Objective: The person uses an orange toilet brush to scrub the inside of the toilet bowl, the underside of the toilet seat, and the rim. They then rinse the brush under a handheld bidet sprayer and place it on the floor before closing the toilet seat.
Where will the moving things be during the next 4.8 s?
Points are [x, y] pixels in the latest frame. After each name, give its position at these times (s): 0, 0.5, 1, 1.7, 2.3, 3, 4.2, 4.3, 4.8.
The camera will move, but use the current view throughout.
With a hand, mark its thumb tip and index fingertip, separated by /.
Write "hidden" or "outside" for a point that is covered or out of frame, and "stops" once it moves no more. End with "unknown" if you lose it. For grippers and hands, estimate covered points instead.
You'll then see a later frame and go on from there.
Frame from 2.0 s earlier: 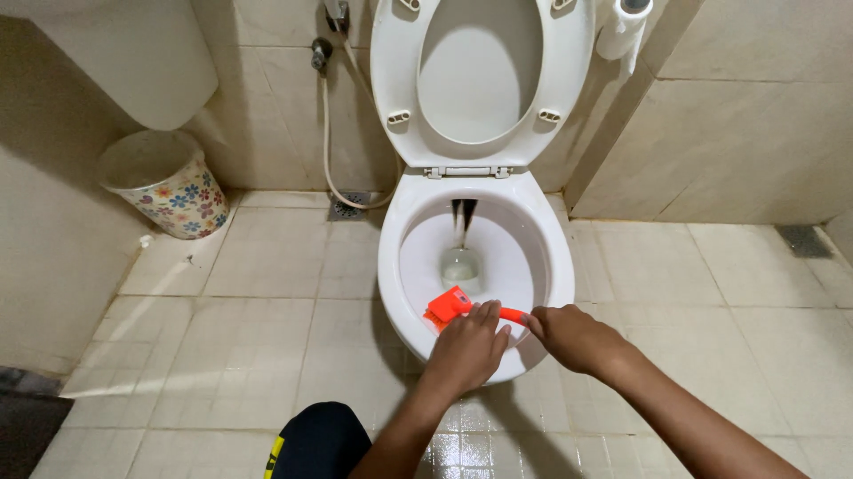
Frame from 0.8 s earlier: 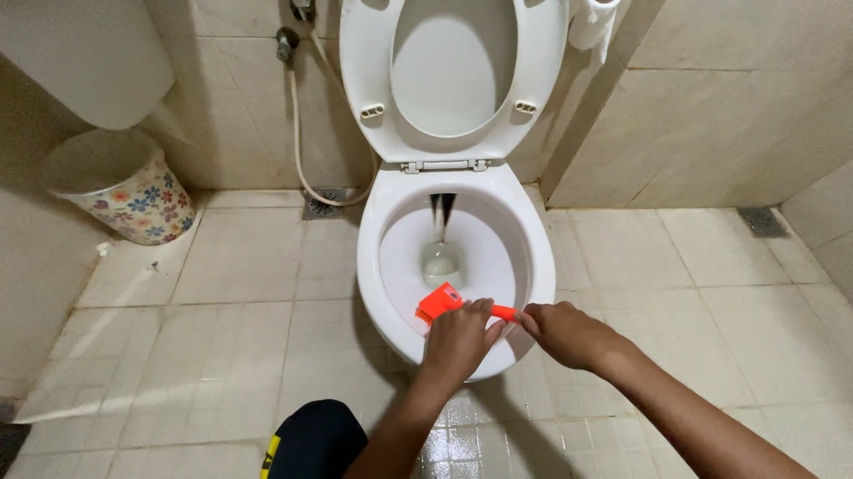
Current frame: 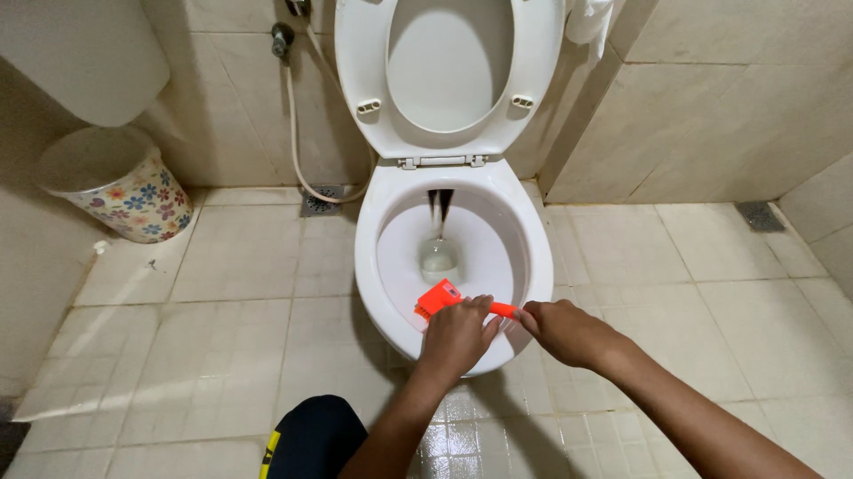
orange toilet brush: [464, 302] [462, 300] [455, 298] [452, 294] [461, 300] [478, 275] [557, 114] [558, 107] [554, 96]
left hand: [497, 321]/[483, 309] [487, 316]/[484, 297] [467, 309]/[473, 297] [473, 306]/[471, 294] [485, 313]/[482, 304] [493, 306]/[486, 272] [576, 178]/[576, 140] [576, 174]/[578, 134] [575, 164]/[576, 121]
right hand: [521, 312]/[525, 325] [517, 309]/[523, 323] [506, 310]/[514, 325] [503, 302]/[516, 318] [517, 308]/[528, 323] [525, 297]/[539, 307] [579, 187]/[568, 198] [580, 180]/[566, 197] [571, 174]/[554, 191]

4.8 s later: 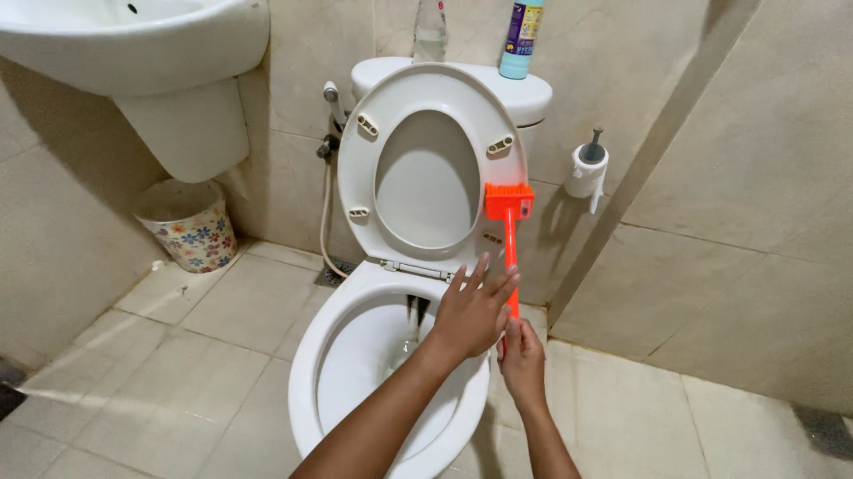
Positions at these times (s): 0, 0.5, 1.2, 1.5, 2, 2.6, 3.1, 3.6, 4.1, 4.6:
orange toilet brush: [510, 246] [511, 226] [509, 231] [511, 247] [508, 214] [509, 248] [510, 249] [516, 243] [515, 260] [517, 236]
left hand: [506, 313]/[514, 274] [513, 293]/[518, 252] [516, 301]/[520, 259] [514, 317]/[519, 277] [513, 281]/[514, 241] [514, 324]/[512, 281] [512, 328]/[509, 289] [519, 323]/[518, 284] [527, 333]/[518, 302] [528, 315]/[521, 278]
right hand: [513, 321]/[498, 333] [521, 298]/[508, 310] [522, 306]/[515, 323] [522, 320]/[512, 338] [516, 288]/[504, 307] [515, 321]/[501, 340] [514, 322]/[503, 338] [523, 317]/[512, 331] [527, 336]/[515, 340] [526, 312]/[516, 326]

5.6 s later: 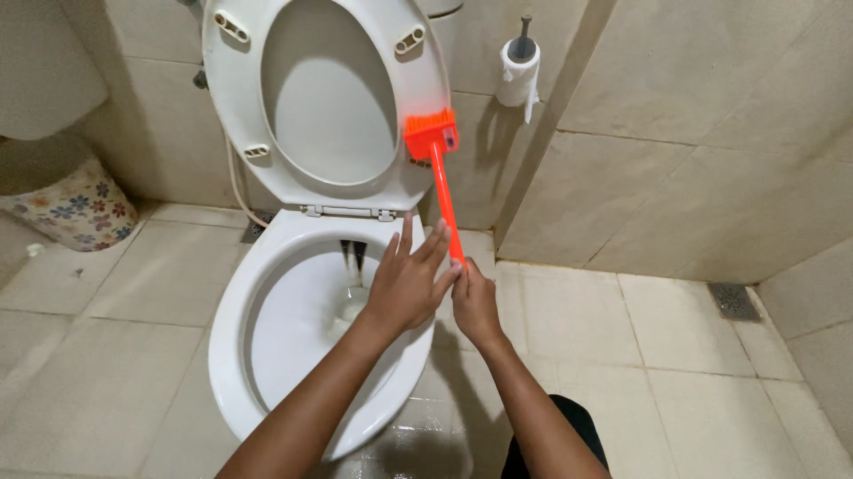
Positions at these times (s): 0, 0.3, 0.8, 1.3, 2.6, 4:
orange toilet brush: [443, 185] [444, 192] [444, 184] [440, 150] [449, 201] [368, 156]
left hand: [458, 270]/[447, 230] [458, 277]/[448, 235] [461, 270]/[449, 229] [455, 242]/[444, 196] [461, 296]/[451, 250] [369, 233]/[362, 196]
right hand: [460, 264]/[455, 267] [463, 269]/[455, 280] [462, 263]/[455, 271] [458, 234]/[444, 232] [467, 280]/[461, 293] [378, 237]/[376, 247]

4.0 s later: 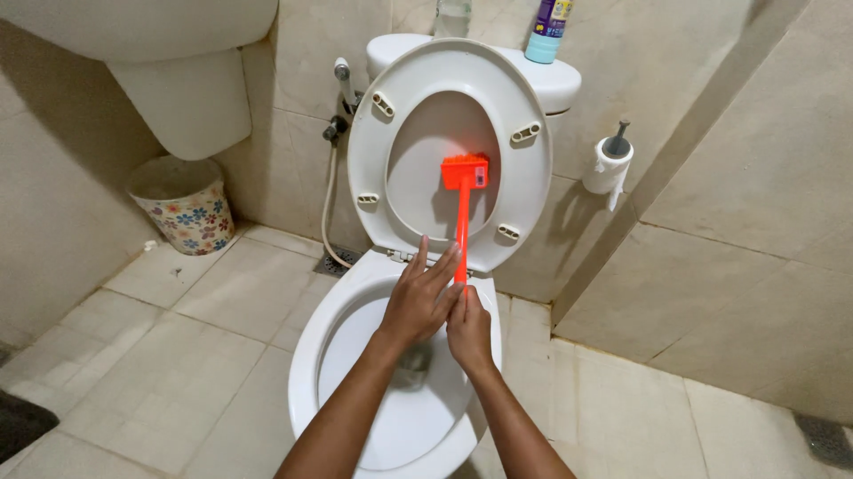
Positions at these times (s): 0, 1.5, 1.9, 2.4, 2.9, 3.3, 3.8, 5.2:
orange toilet brush: [464, 217] [443, 226] [458, 202] [453, 245] [457, 191] [459, 229] [469, 213] [456, 208]
left hand: [460, 286]/[459, 252] [437, 293]/[439, 267] [454, 272]/[452, 239] [445, 299]/[448, 291] [458, 263]/[452, 227] [452, 285]/[457, 270] [462, 282]/[463, 249] [457, 276]/[454, 246]
right hand: [460, 290]/[454, 299] [441, 298]/[435, 313] [453, 274]/[442, 280] [447, 311]/[438, 326] [455, 263]/[448, 270] [452, 300]/[450, 311] [461, 285]/[455, 292] [456, 281]/[446, 284]

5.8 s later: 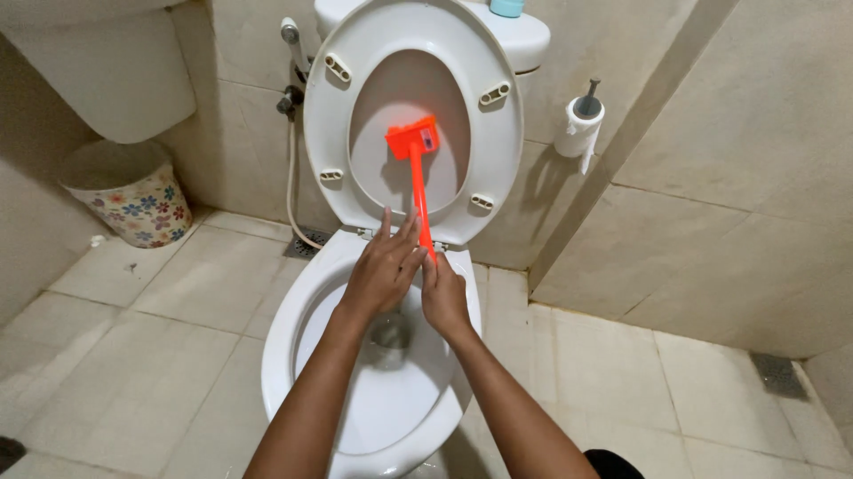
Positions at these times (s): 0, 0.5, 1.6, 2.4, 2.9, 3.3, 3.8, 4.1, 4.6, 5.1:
orange toilet brush: [418, 184] [402, 201] [422, 209] [417, 211] [424, 219] [404, 157] [429, 177] [414, 132] [428, 204] [422, 201]
left hand: [422, 252]/[418, 223] [407, 260]/[406, 237] [436, 266]/[433, 247] [429, 262]/[430, 250] [434, 269]/[431, 252] [421, 222]/[407, 186] [439, 245]/[437, 220] [426, 210]/[415, 171] [437, 272]/[436, 251] [432, 265]/[430, 243]
right hand: [425, 256]/[423, 262] [414, 267]/[413, 278] [444, 270]/[452, 281] [438, 269]/[446, 282] [441, 281]/[447, 293] [424, 226]/[426, 239] [440, 246]/[436, 244] [426, 208]/[424, 220] [441, 271]/[442, 282] [437, 266]/[437, 278]

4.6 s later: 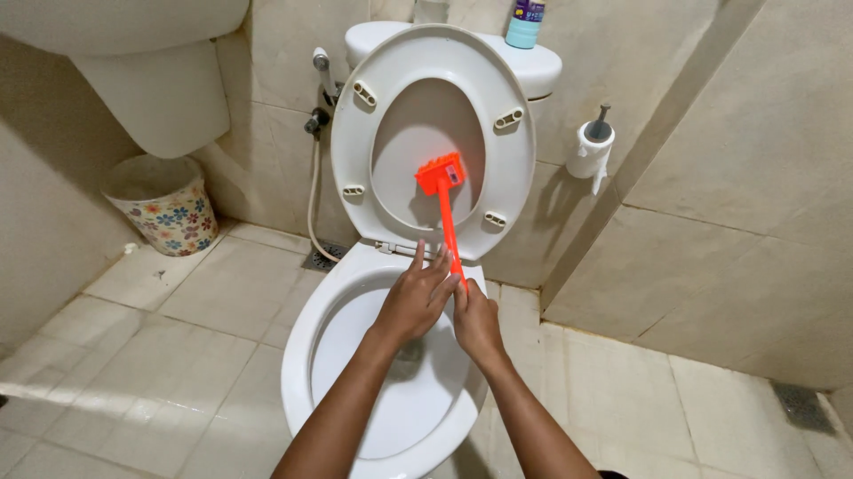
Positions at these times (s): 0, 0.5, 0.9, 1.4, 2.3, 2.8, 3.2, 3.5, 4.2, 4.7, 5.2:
orange toilet brush: [446, 217] [440, 214] [432, 213] [430, 218] [371, 198] [367, 184] [365, 163] [374, 193] [371, 200] [371, 183] [369, 222]
left hand: [454, 281]/[453, 262] [449, 273]/[447, 253] [441, 267]/[444, 255] [443, 275]/[442, 257] [391, 242]/[384, 216] [384, 225]/[380, 199] [384, 206]/[380, 177] [397, 234]/[389, 211] [396, 243]/[389, 222] [392, 226]/[386, 203] [401, 268]/[391, 245]
right hand: [457, 280]/[457, 292] [453, 276]/[453, 288] [449, 272]/[451, 283] [450, 277]/[453, 288] [403, 233]/[422, 238] [397, 221]/[414, 223] [396, 206]/[415, 209] [406, 231]/[425, 233] [405, 241]/[422, 243] [402, 228]/[423, 233] [410, 266]/[429, 264]

